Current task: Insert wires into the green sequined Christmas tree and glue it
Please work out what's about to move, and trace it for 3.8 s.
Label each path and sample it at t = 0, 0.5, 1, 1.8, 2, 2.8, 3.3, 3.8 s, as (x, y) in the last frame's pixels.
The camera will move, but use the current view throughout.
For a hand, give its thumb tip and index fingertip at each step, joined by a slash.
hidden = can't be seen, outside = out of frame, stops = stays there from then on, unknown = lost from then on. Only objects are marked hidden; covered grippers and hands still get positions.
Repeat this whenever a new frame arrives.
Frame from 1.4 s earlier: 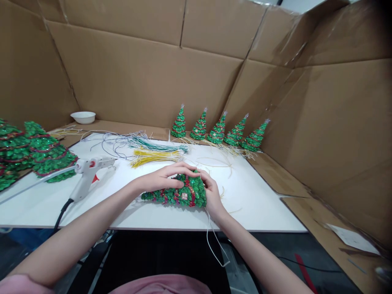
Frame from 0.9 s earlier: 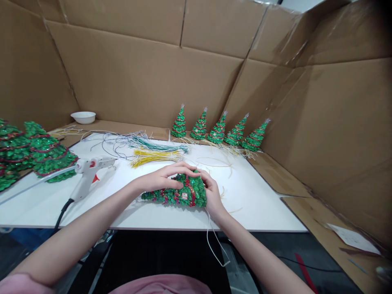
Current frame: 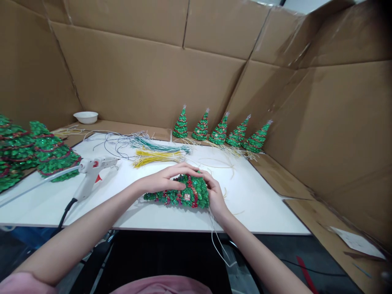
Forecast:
thin yellow wire: hidden hidden hidden (220, 164) (222, 163) (182, 144) (177, 162) (180, 174)
left hand: (189, 187)/(205, 179) (189, 193)/(200, 166) (192, 209)/(199, 168) (191, 212)/(204, 172) (192, 216)/(204, 172) (186, 140)/(203, 134) (183, 169)/(185, 163) (180, 169)/(178, 175)
right hand: (196, 183)/(194, 179) (203, 174)/(195, 172) (219, 164)/(220, 165) (220, 166)/(219, 169) (222, 161)/(220, 163) (199, 146)/(201, 149) (209, 169)/(208, 168) (198, 198)/(196, 177)

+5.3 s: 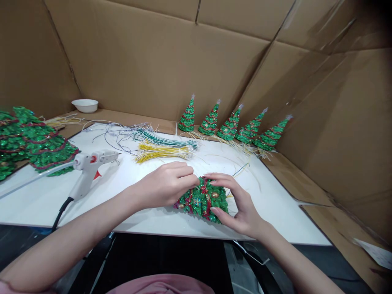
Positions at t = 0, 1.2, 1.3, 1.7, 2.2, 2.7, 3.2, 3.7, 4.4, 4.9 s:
green sequined Christmas tree: (201, 198) (201, 197) (200, 197) (200, 197) (201, 198) (203, 198) (203, 198) (206, 200) (207, 203) (204, 199)
thin yellow wire: (197, 180) (200, 178) (200, 178) (190, 180) (198, 180) (196, 177) (201, 181) (212, 185) (228, 190) (226, 193)
left hand: (193, 182)/(191, 188) (196, 184)/(197, 188) (194, 184)/(199, 185) (190, 177)/(186, 182) (194, 178)/(191, 188) (199, 190)/(196, 181) (203, 186)/(197, 186) (218, 218)/(233, 191) (216, 221)/(229, 194) (213, 216)/(223, 189)
right hand: (212, 206)/(211, 186) (213, 204)/(209, 183) (221, 200)/(216, 181) (219, 188)/(216, 196) (207, 198)/(219, 204) (202, 200)/(207, 200) (204, 198)/(207, 200) (208, 199)/(201, 190) (215, 199)/(226, 202) (227, 195)/(231, 202)

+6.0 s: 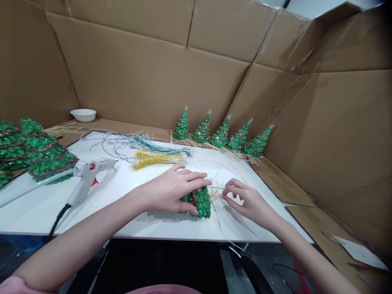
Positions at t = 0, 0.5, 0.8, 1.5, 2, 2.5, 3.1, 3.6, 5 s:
left hand: (201, 215)/(214, 184) (179, 191)/(182, 180) (174, 180)/(173, 184) (176, 179)/(171, 183) (179, 181)/(169, 189) (180, 178)/(166, 189) (182, 184)/(174, 188) (181, 186)/(177, 189) (181, 183)/(179, 189)
right hand: (225, 196)/(224, 199) (223, 197)/(222, 201) (218, 198)/(217, 202) (197, 195)/(203, 204) (198, 204)/(201, 208) (197, 201)/(197, 202) (190, 201)/(195, 201) (191, 201)/(196, 201) (191, 200)/(190, 199)

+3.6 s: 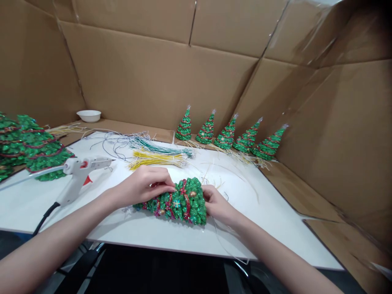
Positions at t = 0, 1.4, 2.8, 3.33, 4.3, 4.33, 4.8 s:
left hand: (174, 189)/(170, 192) (174, 185)/(171, 192) (170, 218)/(181, 175) (156, 204)/(169, 176) (89, 182)/(69, 190) (90, 183)/(69, 192) (101, 177)/(92, 182)

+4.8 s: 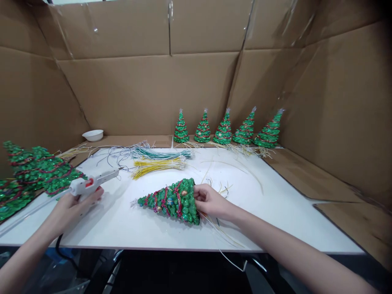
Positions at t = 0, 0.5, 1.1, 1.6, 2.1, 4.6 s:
white hot glue gun: (88, 187) (114, 203) (135, 199) (120, 195) (127, 203) (129, 201)
left hand: (106, 190)/(100, 195) (124, 213)/(130, 220) (139, 209)/(148, 216) (126, 207)/(127, 220) (137, 212)/(128, 208) (136, 204)/(122, 206)

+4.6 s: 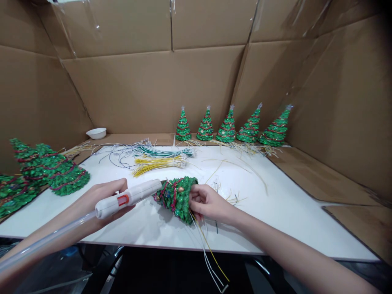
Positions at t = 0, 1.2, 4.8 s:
white hot glue gun: (126, 198) hidden (117, 193)

